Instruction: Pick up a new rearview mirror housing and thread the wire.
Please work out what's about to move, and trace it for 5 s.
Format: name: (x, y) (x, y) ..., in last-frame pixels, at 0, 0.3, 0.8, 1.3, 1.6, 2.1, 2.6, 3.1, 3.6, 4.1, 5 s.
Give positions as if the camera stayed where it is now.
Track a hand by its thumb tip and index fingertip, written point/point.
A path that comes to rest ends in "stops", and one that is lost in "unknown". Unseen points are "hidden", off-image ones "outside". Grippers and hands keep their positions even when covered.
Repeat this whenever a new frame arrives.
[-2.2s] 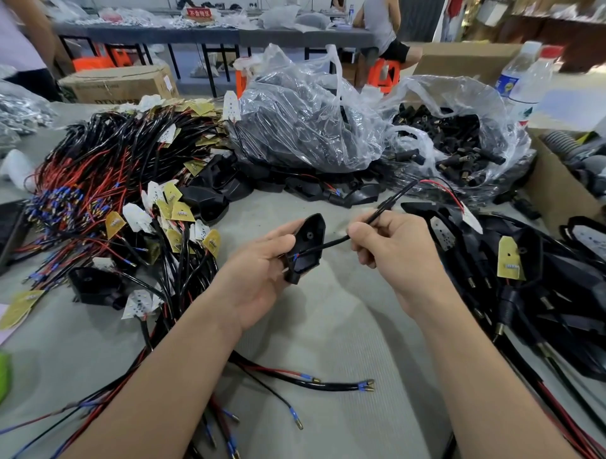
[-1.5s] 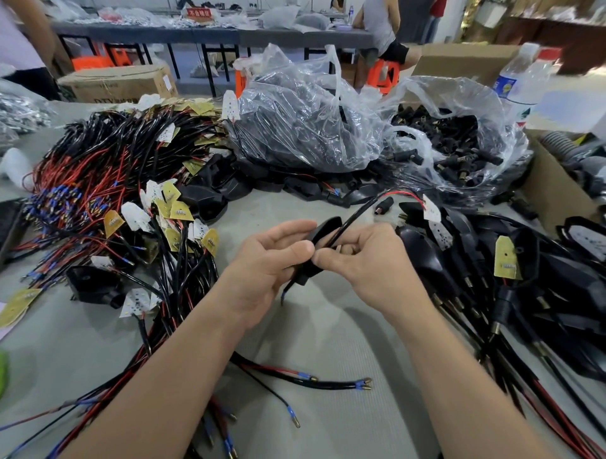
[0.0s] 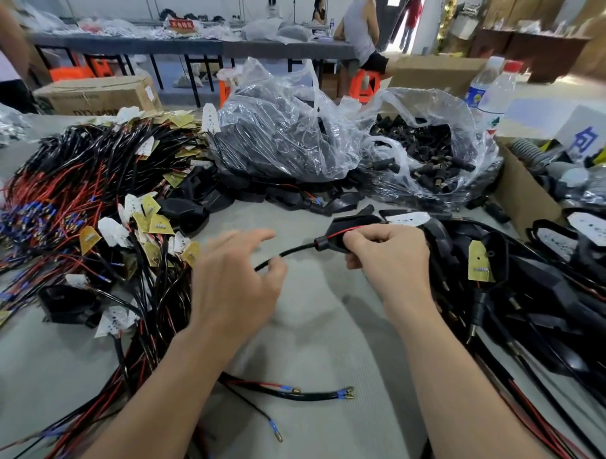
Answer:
black mirror housing: (347, 230) (334, 236) (339, 248) (332, 256) (325, 210) (326, 233) (325, 237) (317, 232) (321, 222) (317, 222) (303, 224)
wire with LED board: (289, 252) (278, 255) (289, 274) (306, 271) (283, 283) (307, 329) (307, 333) (305, 329) (308, 329) (312, 325) (303, 341)
left hand: (275, 256)/(273, 233) (294, 251)/(300, 231) (299, 264)/(315, 250) (308, 268)/(311, 258) (301, 256)/(310, 237) (329, 244)/(342, 254) (324, 249)/(340, 239) (320, 251)/(320, 228) (334, 253)/(323, 231) (329, 246)/(322, 227) (308, 252)/(332, 245)
right hand: (347, 236)/(339, 230) (336, 245)/(328, 242) (368, 230)/(379, 199) (373, 213)/(373, 215) (359, 220)/(363, 213) (343, 231)/(344, 236) (332, 246)/(340, 255) (335, 226)/(330, 214) (330, 244)/(340, 250) (331, 244)/(318, 243) (305, 255)/(295, 219)

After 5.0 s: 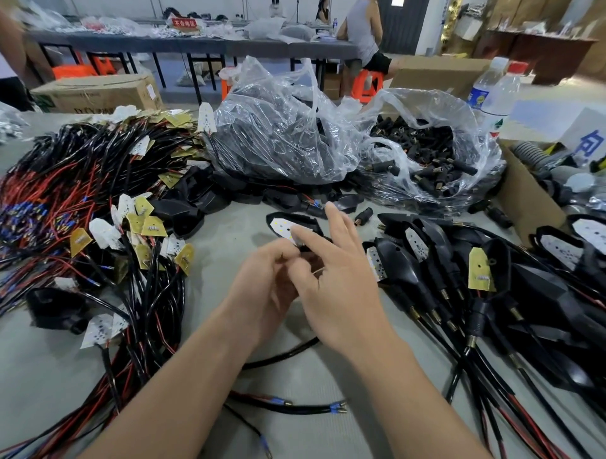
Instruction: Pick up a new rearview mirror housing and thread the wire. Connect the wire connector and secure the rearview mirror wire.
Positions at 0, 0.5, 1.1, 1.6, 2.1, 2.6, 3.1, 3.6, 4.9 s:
black mirror housing: (297, 228) (281, 225) (213, 217) (221, 219) (264, 234) (265, 238) (278, 243) (224, 213) (300, 408)
wire with LED board: (295, 350) (297, 350) (311, 271) (336, 252) (309, 267) (317, 265) (316, 242) (304, 198) (261, 284)
left hand: (302, 257)/(327, 250) (286, 233)/(301, 235) (228, 216)/(238, 218) (234, 224)/(241, 224) (270, 243)/(275, 251) (272, 237)/(280, 241) (264, 241)/(276, 226) (218, 223)/(212, 202) (241, 239)/(253, 238)
right hand: (299, 261)/(289, 223) (310, 269)/(286, 234) (313, 270)/(303, 253) (340, 269)/(319, 255) (315, 273)/(314, 287) (294, 259)/(296, 275) (308, 244)/(308, 244) (317, 198)/(327, 205) (269, 310)/(255, 312)

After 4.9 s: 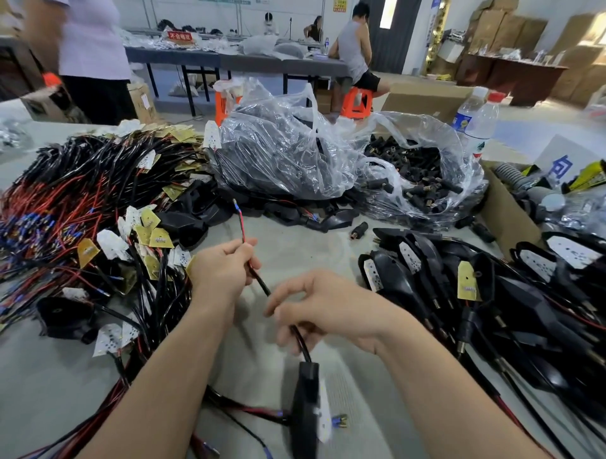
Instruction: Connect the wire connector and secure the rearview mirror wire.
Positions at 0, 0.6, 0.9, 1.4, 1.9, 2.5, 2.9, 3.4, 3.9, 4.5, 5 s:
black mirror housing: (305, 412) (392, 352) (397, 358) hidden hidden hidden (367, 352) (367, 353) (367, 354) (370, 355) hidden
wire with LED board: (269, 293) (294, 305) (298, 309) (301, 312) (298, 312) (301, 313) (303, 314) (307, 313) (309, 314) (308, 304) (313, 302)
black connector stem: (359, 230) (340, 240) (330, 245) (315, 253) (316, 260) (322, 257) (326, 253) (328, 253) (330, 254) (327, 249) (319, 253)
left hand: (248, 250)/(259, 250) (261, 268)/(273, 252) (267, 270)/(280, 261) (263, 268)/(274, 260) (259, 269)/(269, 251) (290, 271)/(301, 264) (290, 269)/(302, 268) (289, 268)/(302, 270) (295, 276)/(309, 280) (294, 263)/(295, 255) (297, 270)/(296, 269)
right hand: (279, 318)/(266, 319) (363, 237)/(354, 229) (353, 229)/(344, 227) (326, 245)/(320, 245) (325, 252)/(318, 255) (333, 251)/(326, 251) (337, 248)/(334, 246) (339, 249)/(335, 240) (341, 250)/(334, 240) (339, 245)/(332, 237) (325, 249)/(328, 243)

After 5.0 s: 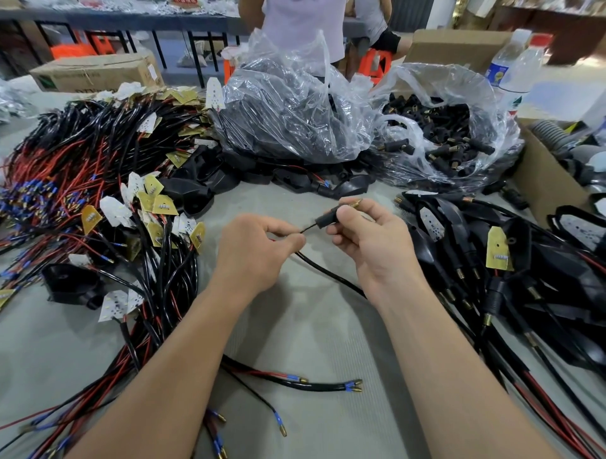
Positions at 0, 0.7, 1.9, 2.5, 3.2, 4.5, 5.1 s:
wire with LED board: (322, 270) (328, 265) (331, 272) (322, 272) (314, 265) (321, 280) (323, 286)
black connector stem: (329, 218) (314, 224) (286, 205) (282, 200) (295, 205) stops
left hand: (306, 236)/(304, 235) (313, 238)/(327, 219) (294, 215)/(302, 213) (292, 211)/(299, 210) (307, 222)/(314, 223) (307, 220)/(310, 224) (311, 225)/(314, 220)
right hand: (336, 214)/(339, 206) (351, 187)/(334, 201) (329, 210)/(316, 233) (309, 243)/(329, 264) (301, 228)/(321, 260) (312, 231)/(312, 225) (325, 215)/(319, 215)

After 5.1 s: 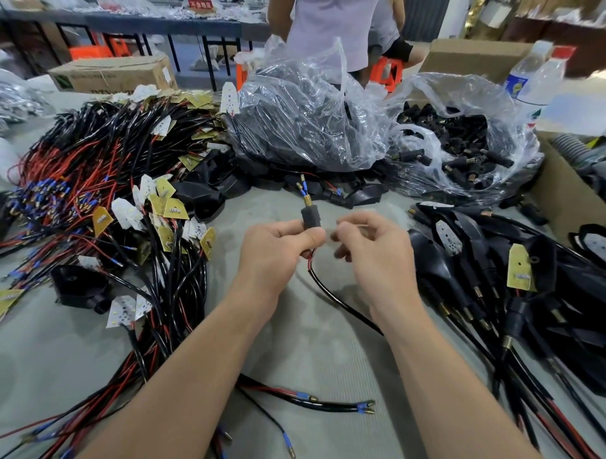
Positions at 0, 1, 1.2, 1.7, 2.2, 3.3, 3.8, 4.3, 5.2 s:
black mirror housing: hidden (401, 324) (406, 320) (307, 395) (323, 324) (313, 249) (306, 248) (304, 248) (307, 223)
wire with LED board: (335, 299) (347, 269) (345, 268) (314, 277) (336, 192) (414, 209) (410, 215) (402, 220) (417, 220)
black connector stem: (311, 217) (311, 210) (302, 212) (320, 204) (329, 225) (357, 225) (348, 230) (342, 232) (356, 220)
left hand: (324, 235)/(328, 231) (324, 226)/(331, 232) (323, 226)/(320, 232) (316, 221)/(333, 231) (327, 240)/(339, 252) (310, 247)/(322, 231) (304, 250)/(318, 234) (304, 243)/(312, 230) (293, 218)/(283, 211)
right hand: (339, 226)/(332, 226) (296, 158)/(292, 172) (276, 162)/(278, 170) (331, 149)/(324, 154) (371, 153)/(363, 169) (366, 207)/(359, 216) (356, 212)/(347, 224) (349, 214)/(335, 228) (369, 204)/(356, 214)

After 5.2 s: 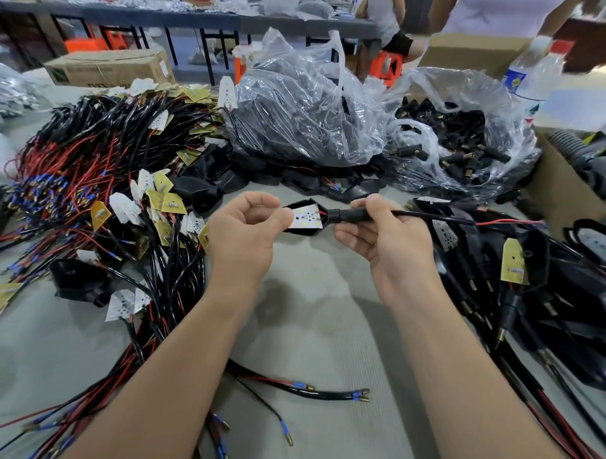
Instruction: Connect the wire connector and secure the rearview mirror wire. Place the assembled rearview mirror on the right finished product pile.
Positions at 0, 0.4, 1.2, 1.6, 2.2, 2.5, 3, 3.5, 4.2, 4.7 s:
black mirror housing: (305, 218) (309, 226) (301, 224) (305, 226) (307, 226) (304, 219) (308, 212) (498, 234) (449, 274) (449, 274)
wire with LED board: (415, 214) (417, 216) (409, 213) (404, 214) (410, 208) (418, 194) (377, 202) outside (517, 326) (517, 326)
black connector stem: (354, 215) (358, 218) (349, 219) (339, 222) (347, 218) (347, 205) (353, 205) (551, 253) (486, 300) (486, 300)
left hand: (291, 212)/(281, 205) (291, 212)/(290, 206) (283, 213)/(299, 215) (286, 217)/(302, 221) (305, 233)/(314, 212) (298, 219)/(310, 217) (299, 202)/(311, 207) (476, 243)/(460, 231) (438, 308)/(441, 310) (243, 236)/(253, 217)
right hand: (367, 198)/(354, 208) (372, 198)/(357, 212) (358, 197)/(346, 212) (345, 204)/(329, 214) (348, 203)/(348, 212) (360, 182)/(346, 221) (384, 196)/(379, 208) (594, 275)/(588, 277) (489, 315)/(502, 289) (307, 257)/(291, 239)

